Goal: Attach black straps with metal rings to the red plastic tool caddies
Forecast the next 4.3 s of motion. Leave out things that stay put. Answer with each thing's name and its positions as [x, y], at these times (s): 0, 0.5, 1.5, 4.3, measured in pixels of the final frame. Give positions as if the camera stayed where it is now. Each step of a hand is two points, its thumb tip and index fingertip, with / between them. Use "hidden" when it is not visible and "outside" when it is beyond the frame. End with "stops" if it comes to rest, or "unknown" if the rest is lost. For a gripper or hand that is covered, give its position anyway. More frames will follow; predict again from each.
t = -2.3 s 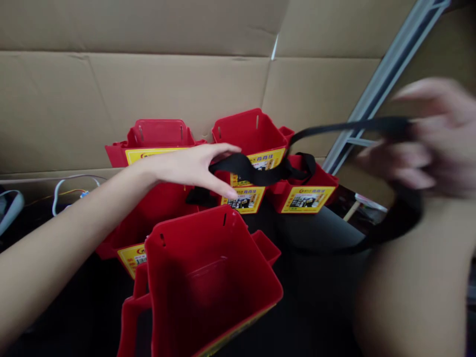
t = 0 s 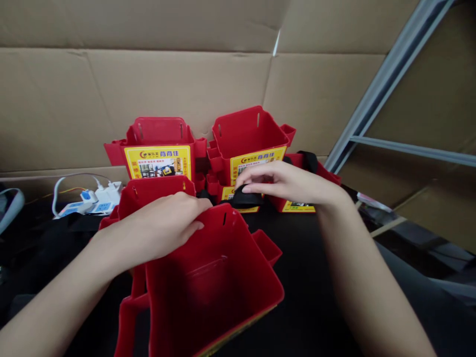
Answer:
red plastic tool caddy: [208, 281] [189, 289] [188, 294] [207, 295]
black strap with metal rings: [245, 198] [237, 208] [226, 224] [184, 258]
left hand: [203, 223]/[208, 220] [195, 225]/[203, 227] [197, 227]/[207, 228] [185, 255]/[194, 237]
right hand: [247, 188]/[239, 191] [225, 216]/[220, 217] [224, 226]/[224, 224] [218, 233]/[213, 244]

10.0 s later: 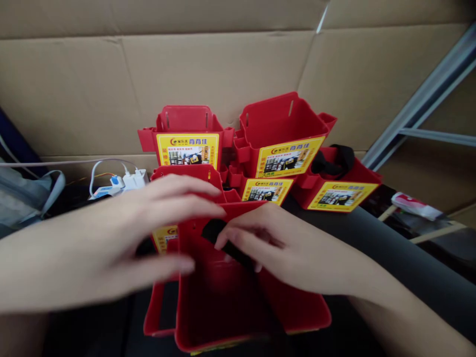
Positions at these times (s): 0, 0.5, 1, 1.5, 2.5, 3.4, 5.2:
red plastic tool caddy: [242, 283] [232, 281] [238, 283] [240, 285] [262, 292] [255, 286] [243, 284]
black strap with metal rings: [227, 241] [247, 293] [248, 303] [249, 307] [246, 291] [253, 278] [327, 276]
left hand: [199, 257]/[228, 214] [190, 219]/[190, 230] [194, 218]/[203, 232] [186, 219]/[195, 233] [184, 180]/[192, 166] [182, 177]/[183, 174] [190, 205]/[190, 213]
right hand: [236, 228]/[223, 255] [223, 244]/[210, 248] [228, 247]/[205, 239] [225, 246]/[200, 236] [197, 192]/[216, 203] [238, 226]/[233, 231] [348, 245]/[302, 230]

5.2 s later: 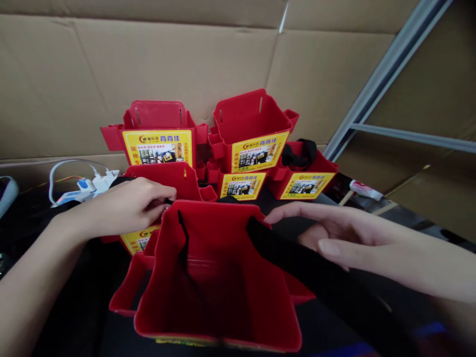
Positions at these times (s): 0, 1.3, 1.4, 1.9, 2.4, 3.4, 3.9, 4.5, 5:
red plastic tool caddy: [217, 276] [219, 279] [219, 279] [221, 280] [220, 282] [218, 261] stops
black strap with metal rings: [286, 258] [190, 238] [192, 247] [195, 228] [192, 229] [203, 186] [190, 190] [196, 195] [245, 167]
left hand: [162, 204]/[163, 212] [125, 163]/[112, 168] [131, 170]/[125, 161] [151, 185]/[153, 187] [100, 186]/[106, 182] [164, 139]/[188, 168] unknown
right hand: [296, 229]/[263, 219] [225, 264]/[182, 218] [219, 248]/[180, 212] [212, 225]/[181, 214] [220, 224]/[199, 218] [211, 186]/[204, 149] [233, 203]/[215, 192] [225, 194]/[224, 194] [242, 110]/[250, 107]

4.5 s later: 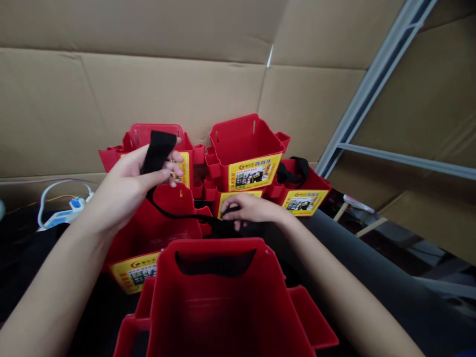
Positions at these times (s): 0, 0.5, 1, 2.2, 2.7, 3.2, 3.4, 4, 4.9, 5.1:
black strap with metal rings: [193, 218] [242, 192] [231, 191] [238, 181] [176, 139] [174, 178] [179, 194] [200, 197] [185, 180] [200, 199]
left hand: [177, 168]/[180, 153] [201, 160]/[212, 170] [190, 213]/[223, 182] [234, 131]/[236, 132] unknown
right hand: [223, 215]/[221, 214] [237, 138]/[244, 135] [221, 160]/[211, 155] [226, 143]/[227, 123] [212, 234]/[195, 218] [209, 202]/[199, 189] [208, 192]/[199, 190] [210, 222]/[197, 196] [214, 188]/[203, 172] [234, 220]/[216, 209]

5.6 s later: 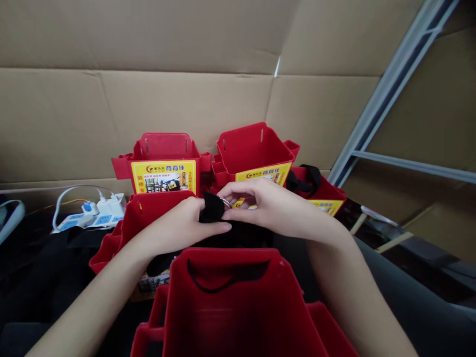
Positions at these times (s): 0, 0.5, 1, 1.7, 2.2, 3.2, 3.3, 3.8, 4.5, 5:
black strap with metal rings: [217, 220] [205, 207] [204, 208] [202, 218] [201, 216] [236, 187] [232, 192] [215, 222] [213, 234] [198, 233]
left hand: [231, 225]/[229, 222] [193, 178]/[200, 156] [209, 192]/[203, 189] [212, 197]/[206, 190] [210, 191]/[204, 183] [207, 201]/[204, 193] [206, 198]/[204, 190] [205, 202]/[202, 194] [218, 194]/[209, 186] [209, 207]/[207, 200]
right hand: [223, 215]/[214, 206] [222, 176]/[217, 180] [220, 185]/[213, 183] [213, 195]/[211, 194] [207, 196]/[211, 190] [307, 131]/[314, 144] [292, 135]/[298, 145] [215, 192]/[212, 191] [210, 195]/[205, 194] [215, 195]/[212, 200]

